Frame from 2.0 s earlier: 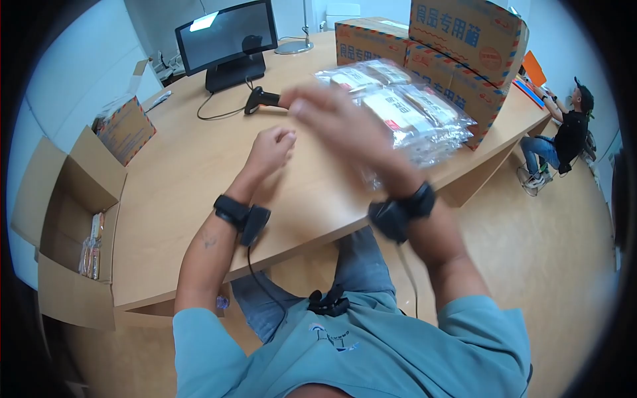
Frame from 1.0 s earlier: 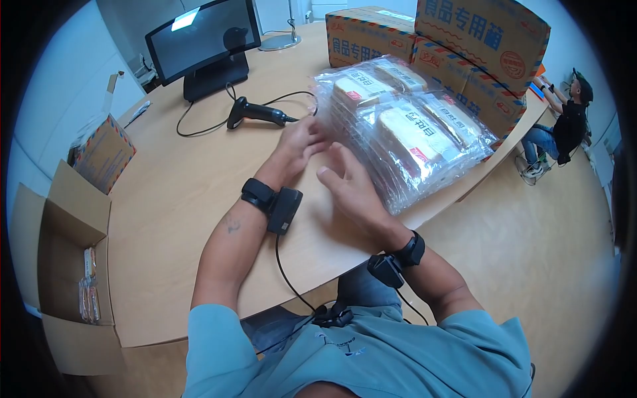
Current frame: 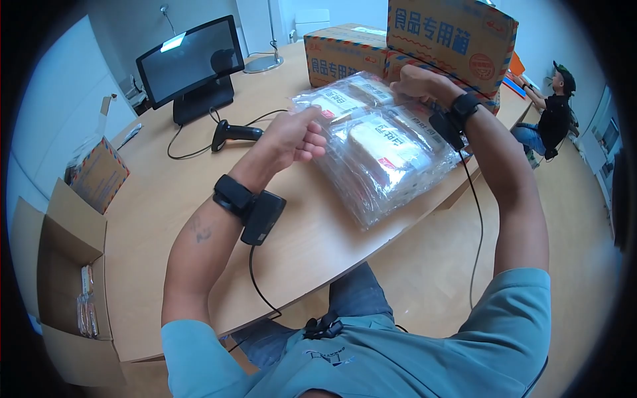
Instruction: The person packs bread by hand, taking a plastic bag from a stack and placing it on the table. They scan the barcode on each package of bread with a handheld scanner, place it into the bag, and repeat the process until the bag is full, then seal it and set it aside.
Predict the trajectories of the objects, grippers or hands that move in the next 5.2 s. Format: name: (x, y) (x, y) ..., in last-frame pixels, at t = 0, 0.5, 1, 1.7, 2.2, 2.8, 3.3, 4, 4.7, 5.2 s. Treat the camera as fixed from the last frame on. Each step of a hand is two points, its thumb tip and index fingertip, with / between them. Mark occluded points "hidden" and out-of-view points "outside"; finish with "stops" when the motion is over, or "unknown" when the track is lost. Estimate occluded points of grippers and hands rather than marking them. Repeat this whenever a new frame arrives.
clear plastic zip bag: (376, 119) (375, 118) (354, 99) (135, 233) (129, 246) (121, 246) (91, 243) (80, 253) (78, 311) (79, 293)
four wrapped bread slices: (376, 119) (375, 121) (354, 99) (135, 233) (128, 247) (126, 241) (104, 242) (114, 249) (121, 278) (122, 266)
left hand: (318, 111)/(315, 130) (323, 116)/(324, 120) (281, 106)/(281, 112) (100, 241)/(102, 247) (93, 260)/(94, 261) (113, 293)/(114, 286) (52, 256)/(53, 250) (33, 265)/(36, 259) unknown
right hand: (395, 88)/(408, 96) (396, 77)/(398, 81) (375, 30)/(381, 33) (147, 180)/(152, 179) (140, 208)/(145, 196) (154, 247)/(150, 241) (80, 213)/(90, 208) (59, 220)/(70, 216) (54, 290)/(64, 282) unknown

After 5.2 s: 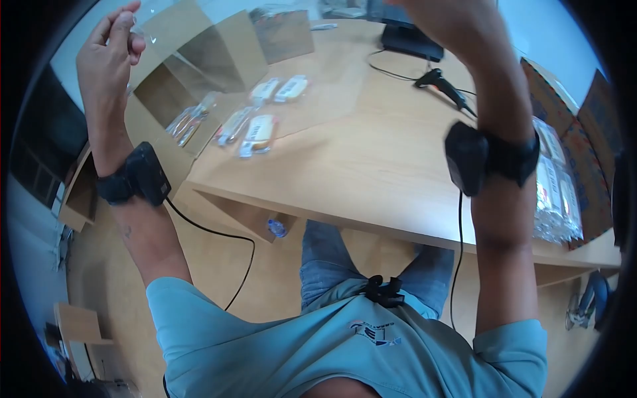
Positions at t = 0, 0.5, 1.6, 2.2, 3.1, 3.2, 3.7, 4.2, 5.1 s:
clear plastic zip bag: (254, 75) (416, 151) (416, 167) (422, 164) stops
clear plastic zip bag: (555, 174) (555, 174) (555, 174) (555, 174) (555, 163) (556, 158) (451, 83) (261, 90) (239, 92)
four wrapped bread slices: (555, 174) (555, 174) (555, 174) (555, 174) (551, 164) (552, 158) (454, 85) (256, 90) (235, 91)
left hand: (131, 13)/(141, 5) (347, 195)/(352, 183) (382, 218)/(384, 180) (481, 197)/(466, 197) (534, 181)/(527, 190) (530, 181)/(523, 189) (393, 100)/(399, 105) (207, 89)/(213, 91) (193, 97)/(196, 91)
right hand: outside (468, 221)/(469, 210) (449, 240)/(460, 209) (571, 190)/(574, 190) (573, 127)/(572, 130) (575, 120)/(575, 122) (499, 15)/(498, 14) (305, 43)/(310, 52) (272, 79)/(276, 75)

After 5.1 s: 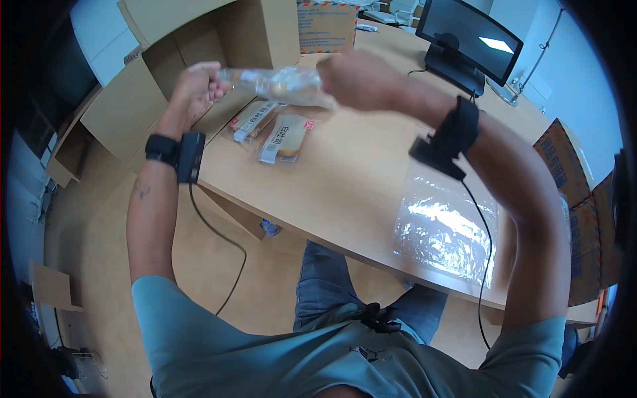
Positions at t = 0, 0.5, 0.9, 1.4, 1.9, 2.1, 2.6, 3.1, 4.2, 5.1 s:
clear plastic zip bag: (277, 85) (281, 49) (264, 48) (247, 103) (327, 52) (416, 55) (488, 97) (489, 82) (492, 92) (522, 103)
four wrapped bread slices: (277, 85) (282, 77) (285, 95) (383, 129) stops
left hand: (214, 75)/(219, 68) (209, 3)/(210, 7) outside (157, 82)/(162, 78) outside outside outside outside outside outside
right hand: (328, 82)/(331, 77) (350, 15)/(350, 26) outside/(337, 3) (327, 31)/(324, 47) outside (541, 27)/(529, 21) unknown

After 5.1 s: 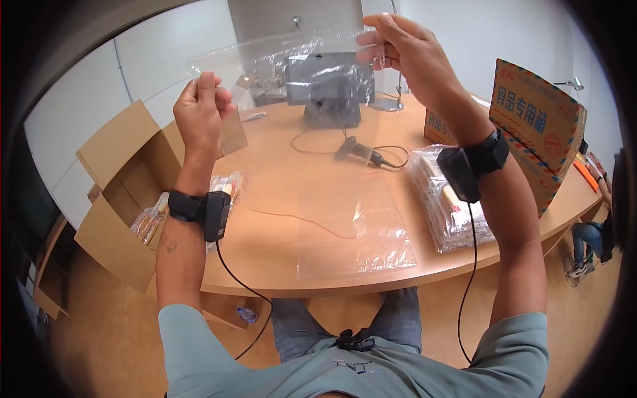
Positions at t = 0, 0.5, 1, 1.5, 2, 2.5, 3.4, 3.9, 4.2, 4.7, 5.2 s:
clear plastic zip bag: (297, 129) (316, 125) (302, 140) (305, 164) (320, 173) (332, 154) (331, 153) (333, 233) (343, 226) (349, 220) (352, 219)
left hand: (209, 72)/(220, 82) (219, 58)/(223, 52) (217, 78)/(220, 78) (202, 102)/(204, 102) (218, 83)/(211, 67) (230, 87)/(243, 100) (279, 127)/(284, 113) (373, 269)/(380, 251) (384, 266)/(388, 251) (390, 275)/(384, 239) (329, 253)/(311, 229)
right hand: (380, 21)/(367, 24) (381, 33)/(379, 35) (365, 136)/(368, 132) (384, 156)/(382, 162) (374, 157)/(380, 166) (414, 139)/(418, 133) (414, 162)/(419, 140) (405, 237)/(401, 216) (403, 248)/(401, 234) (410, 253)/(409, 240) (397, 250)/(405, 227)

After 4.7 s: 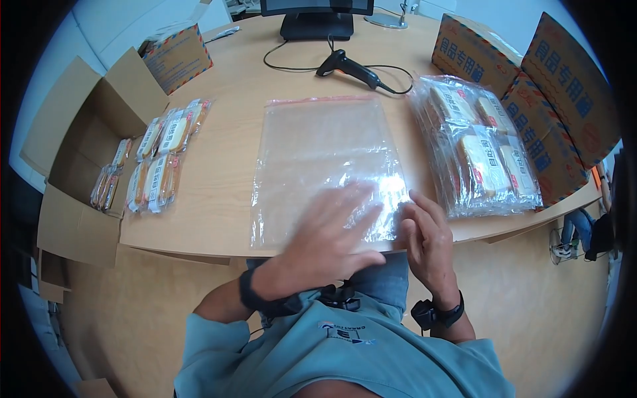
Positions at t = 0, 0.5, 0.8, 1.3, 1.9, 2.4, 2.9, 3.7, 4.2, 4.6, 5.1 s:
clear plastic zip bag: (483, 134) (483, 134) (483, 134) (483, 134) (482, 140) (482, 119) (245, 81) (162, 148) (140, 105) (125, 106) (121, 76)
four wrapped bread slices: (483, 136) (483, 136) (483, 136) (483, 136) (475, 138) (477, 118) (272, 76) (179, 136) (169, 92) (188, 101) (195, 93)
left hand: (380, 258)/(377, 207) (300, 214)/(277, 178) (294, 212)/(275, 180) (298, 212)/(287, 168) (475, 178)/(457, 196) (451, 173)/(440, 185) (136, 140)/(145, 145) (114, 173)/(117, 173) (89, 123)/(95, 117) (64, 115)/(69, 115) unknown
right hand: (410, 223)/(410, 204) (393, 216)/(406, 183) (393, 222)/(406, 190) (414, 241)/(418, 209) (500, 104)/(507, 107) (519, 66)/(523, 70) outside (173, 196)/(175, 176) (143, 66)/(148, 61) (110, 75)/(120, 70) outside

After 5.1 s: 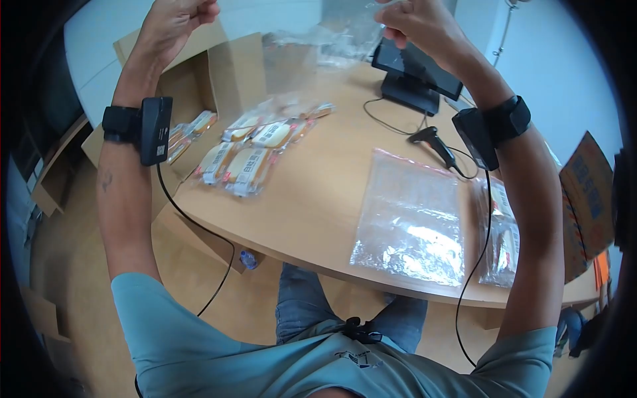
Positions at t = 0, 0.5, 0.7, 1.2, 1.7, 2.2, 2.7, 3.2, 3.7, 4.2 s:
clear plastic zip bag: (289, 55) (425, 106) (459, 129) (426, 224) (426, 222) (444, 207) stops
clear plastic zip bag: (501, 229) (501, 229) (501, 229) (501, 229) (501, 229) (501, 229) (501, 229) (510, 229) (466, 151) (278, 104)
left hand: outside outside/(372, 3) (402, 38)/(408, 39) (346, 249)/(361, 244) (373, 278)/(371, 251) (383, 294)/(386, 250) (495, 248)/(479, 256) (501, 249)/(494, 256) (425, 168)/(424, 168) (218, 97)/(219, 100)
right hand: (381, 9)/(381, 9) (530, 67)/(522, 75) (552, 164)/(547, 153) (463, 283)/(465, 272) (451, 290)/(467, 268) (448, 300)/(470, 278) (541, 206)/(544, 221) (545, 197)/(546, 200) (520, 110)/(521, 119) (325, 71)/(331, 77)

